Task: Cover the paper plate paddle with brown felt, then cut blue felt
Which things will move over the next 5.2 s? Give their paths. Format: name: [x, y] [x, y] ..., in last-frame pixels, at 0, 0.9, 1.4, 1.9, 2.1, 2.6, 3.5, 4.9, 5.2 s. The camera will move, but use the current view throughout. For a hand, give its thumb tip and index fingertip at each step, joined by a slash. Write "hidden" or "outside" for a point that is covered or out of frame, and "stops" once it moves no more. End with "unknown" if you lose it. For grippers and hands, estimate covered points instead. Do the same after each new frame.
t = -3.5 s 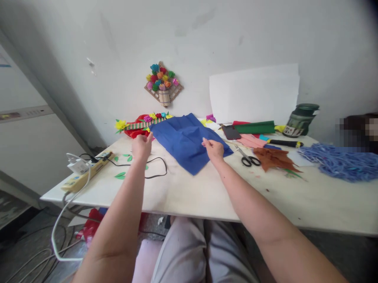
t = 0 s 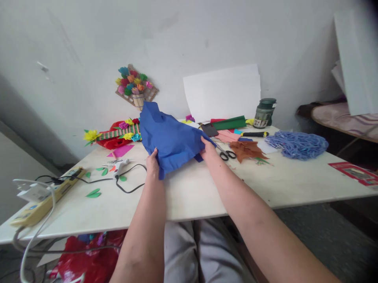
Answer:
black-handled scissors: [224, 153] [224, 153] [224, 153] [224, 150] [224, 150] [223, 147] [220, 138] [201, 139] [203, 135]
left hand: [157, 149]/[157, 146] [159, 150]/[159, 150] [161, 151]/[159, 152] [165, 148]/[163, 147] [163, 150]/[161, 147] [159, 149]/[158, 146] [158, 150]/[157, 146] [159, 148]/[159, 145] [153, 146]/[159, 140]

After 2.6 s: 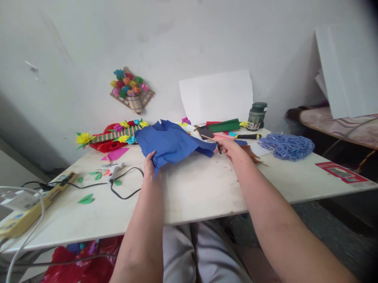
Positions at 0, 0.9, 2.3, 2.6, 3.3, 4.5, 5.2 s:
black-handled scissors: [219, 149] [216, 141] [197, 142] [199, 138] [190, 137] [191, 142] [199, 144]
left hand: [156, 152]/[155, 148] [155, 152]/[154, 149] [155, 151]/[156, 148] [149, 149]/[155, 143] [177, 147]/[180, 145] [165, 147]/[168, 144] [171, 148]/[173, 145]

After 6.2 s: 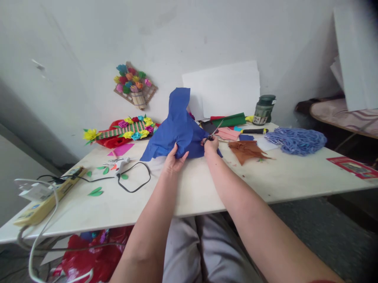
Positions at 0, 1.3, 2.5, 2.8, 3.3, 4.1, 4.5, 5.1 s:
large blue felt sheet: [178, 130] [168, 131] stops
black-handled scissors: [211, 136] [198, 134] [188, 153] [186, 152] [185, 151] [184, 151] [184, 148] [184, 146]
left hand: [177, 144]/[177, 142] [165, 143]/[166, 141] [162, 143]/[163, 139] [162, 143]/[163, 139] [162, 144]/[162, 139] [162, 143]/[167, 142] [163, 143]/[168, 142] [162, 144]/[164, 142]
right hand: [204, 140]/[209, 136] [196, 132]/[193, 138] [185, 150]/[186, 161] [183, 149]/[183, 160] [182, 147]/[182, 158] [181, 149]/[181, 158] [180, 149]/[180, 155] [181, 146]/[181, 153]

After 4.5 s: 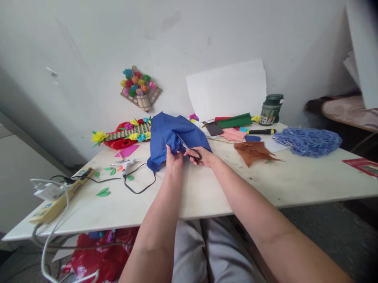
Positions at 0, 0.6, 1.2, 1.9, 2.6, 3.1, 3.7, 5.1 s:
black-handled scissors: [188, 149] [189, 148] [189, 147] [190, 147] [192, 145] [192, 146] [202, 147] [202, 148]
right hand: [185, 150]/[185, 156] [186, 147]/[186, 155] [184, 146]/[186, 153] [185, 146]/[186, 153] [185, 146]/[190, 151] [185, 145]/[190, 149] [201, 142]/[201, 153] [202, 143]/[202, 154]

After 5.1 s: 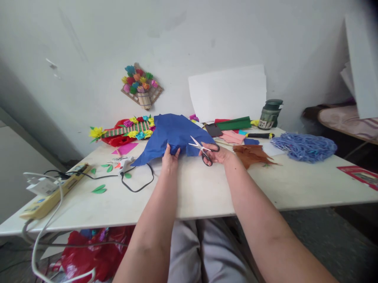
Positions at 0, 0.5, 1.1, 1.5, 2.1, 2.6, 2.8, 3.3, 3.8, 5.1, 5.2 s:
black-handled scissors: [201, 149] [197, 147] [195, 149] [193, 147] [194, 147] [196, 144] [196, 145] [197, 144] [198, 143] stops
left hand: [169, 144]/[168, 144] [170, 144]/[170, 143] [172, 143]/[171, 143] [171, 144]/[171, 143] [172, 143]/[172, 143] [173, 143]/[173, 143] stops
right hand: [202, 143]/[201, 155] [196, 142]/[195, 154] [191, 142]/[190, 152] [188, 142]/[190, 151] [191, 141]/[190, 151] [191, 140]/[192, 149] [193, 139]/[193, 148] [197, 137]/[192, 149] [197, 137]/[195, 147] [200, 138]/[198, 146] [200, 138]/[198, 146]

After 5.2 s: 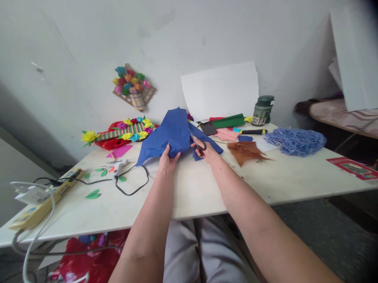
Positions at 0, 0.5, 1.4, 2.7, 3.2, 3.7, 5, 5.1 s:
right hand: [194, 137]/[192, 146] [196, 137]/[193, 147] [195, 137]/[194, 146] [194, 138]/[195, 145] [196, 137]/[193, 146] [192, 137]/[193, 144] [191, 142]/[194, 152] [193, 143]/[197, 153]

